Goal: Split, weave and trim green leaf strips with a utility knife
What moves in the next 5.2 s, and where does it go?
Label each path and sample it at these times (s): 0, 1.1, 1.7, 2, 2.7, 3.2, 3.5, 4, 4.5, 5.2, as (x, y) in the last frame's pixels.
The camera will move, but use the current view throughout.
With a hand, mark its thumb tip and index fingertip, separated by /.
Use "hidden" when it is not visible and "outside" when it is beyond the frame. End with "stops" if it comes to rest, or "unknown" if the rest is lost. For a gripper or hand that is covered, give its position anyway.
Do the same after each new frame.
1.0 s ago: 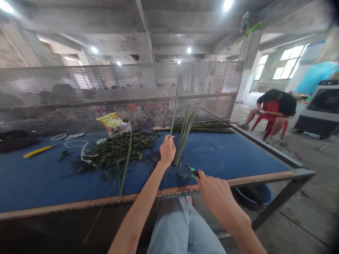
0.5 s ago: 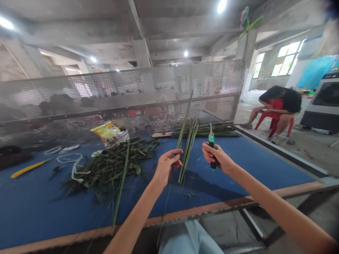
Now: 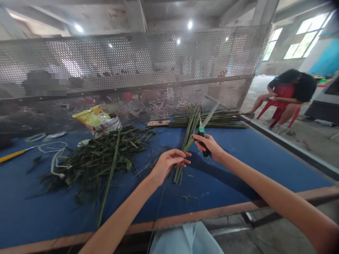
green and black utility knife: (203, 138) (206, 175) (204, 146) (206, 143) (198, 148) (189, 155) (189, 157) stops
long green leaf strip: (183, 153) (59, 195) (174, 184) (173, 179) (171, 184) (167, 181) stops
left hand: (183, 157)/(185, 156) outside/(49, 80) (190, 154)/(192, 160) (185, 157)/(187, 163) (183, 150)/(185, 156) (176, 150)/(178, 156) (177, 151)/(177, 156) stops
right hand: (194, 135)/(193, 141) (216, 186)/(209, 196) (194, 144)/(194, 148) (196, 140)/(196, 145) (191, 150)/(192, 152) (186, 159)/(190, 157) (185, 161)/(189, 158) (185, 161)/(189, 157) (185, 161)/(189, 159) (185, 163)/(188, 160)

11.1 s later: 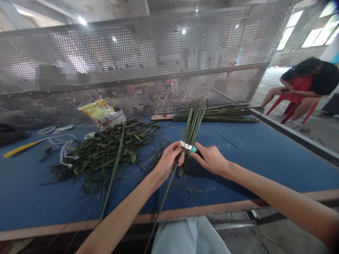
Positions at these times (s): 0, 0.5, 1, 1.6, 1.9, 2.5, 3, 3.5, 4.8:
green and black utility knife: (195, 150) (195, 149) (196, 148) (199, 144) (202, 140) (197, 148) (196, 149) (196, 149) (193, 153)
long green leaf strip: (172, 176) (170, 177) (171, 175) (172, 176) (173, 176) (175, 176) (171, 177) (169, 177) (164, 176)
right hand: (191, 153)/(195, 152) (191, 152)/(194, 152) (192, 151)/(196, 149) (195, 146)/(200, 144) (197, 142)/(202, 141) (193, 152)/(197, 149) (192, 153)/(196, 148) (191, 153)/(195, 147) (190, 156)/(194, 154)

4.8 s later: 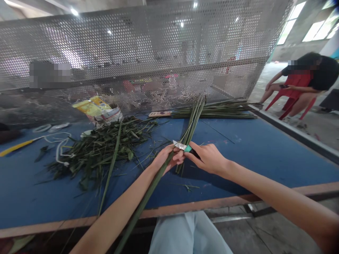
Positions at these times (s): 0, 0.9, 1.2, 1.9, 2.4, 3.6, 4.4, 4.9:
green and black utility knife: (190, 150) (190, 149) (191, 148) (191, 148) (192, 147) (205, 128) (203, 126) (211, 135)
long green leaf strip: (160, 174) (165, 175) (167, 174) (167, 175) (165, 176) (163, 175) (158, 177) (167, 179)
right hand: (186, 153)/(191, 151) (186, 152)/(191, 150) (187, 151)/(191, 150) (187, 151)/(192, 149) (188, 150)/(193, 146) (201, 129)/(206, 130) (203, 129)/(200, 120) (199, 129)/(199, 133)

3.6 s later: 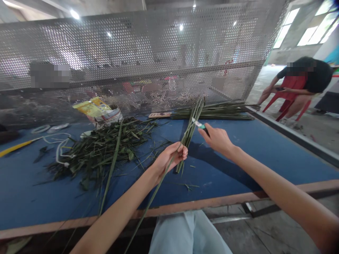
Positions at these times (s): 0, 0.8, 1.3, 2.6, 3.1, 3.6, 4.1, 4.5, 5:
green and black utility knife: (204, 128) (203, 127) (210, 135) (208, 137) (204, 148) (203, 155) stops
long green leaf strip: (164, 174) (159, 176) (168, 178) (178, 178) (163, 180) (163, 181) (163, 181) (156, 183) (156, 183)
left hand: (182, 143)/(179, 152) (176, 142)/(171, 149) (185, 145)/(182, 151) (190, 152)/(191, 160) (182, 143)/(179, 152) (183, 144)/(181, 153) (182, 143)/(180, 153) stops
right hand: (200, 129)/(206, 131) (203, 130)/(200, 121) (199, 129)/(199, 133) (196, 136)/(199, 139) (197, 132)/(194, 145) (191, 140)/(188, 148) (191, 141)/(189, 149) (191, 143)/(190, 150) (191, 144)/(192, 152)

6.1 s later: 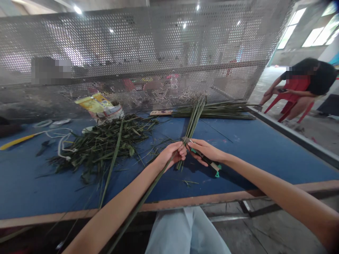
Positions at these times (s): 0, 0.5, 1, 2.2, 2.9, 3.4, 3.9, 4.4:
green and black utility knife: (203, 156) (204, 157) (207, 147) (204, 152) (206, 144) (205, 146) (205, 146) (208, 143)
long green leaf strip: (158, 177) (160, 176) (162, 176) (162, 176) (168, 175) (169, 175) (167, 175) (174, 175)
left hand: (184, 142)/(180, 151) (185, 143)/(181, 151) (185, 142)/(185, 148) (184, 139)/(184, 147) (188, 143)/(187, 150) (189, 144)/(188, 152) (188, 146)/(191, 149) (189, 148)/(192, 151)
right hand: (189, 144)/(190, 151) (188, 146)/(189, 154) (195, 132)/(195, 139) (190, 138)/(190, 146) (192, 137)/(191, 140) (190, 141)/(192, 144) (190, 142)/(202, 148) (193, 136)/(204, 144)

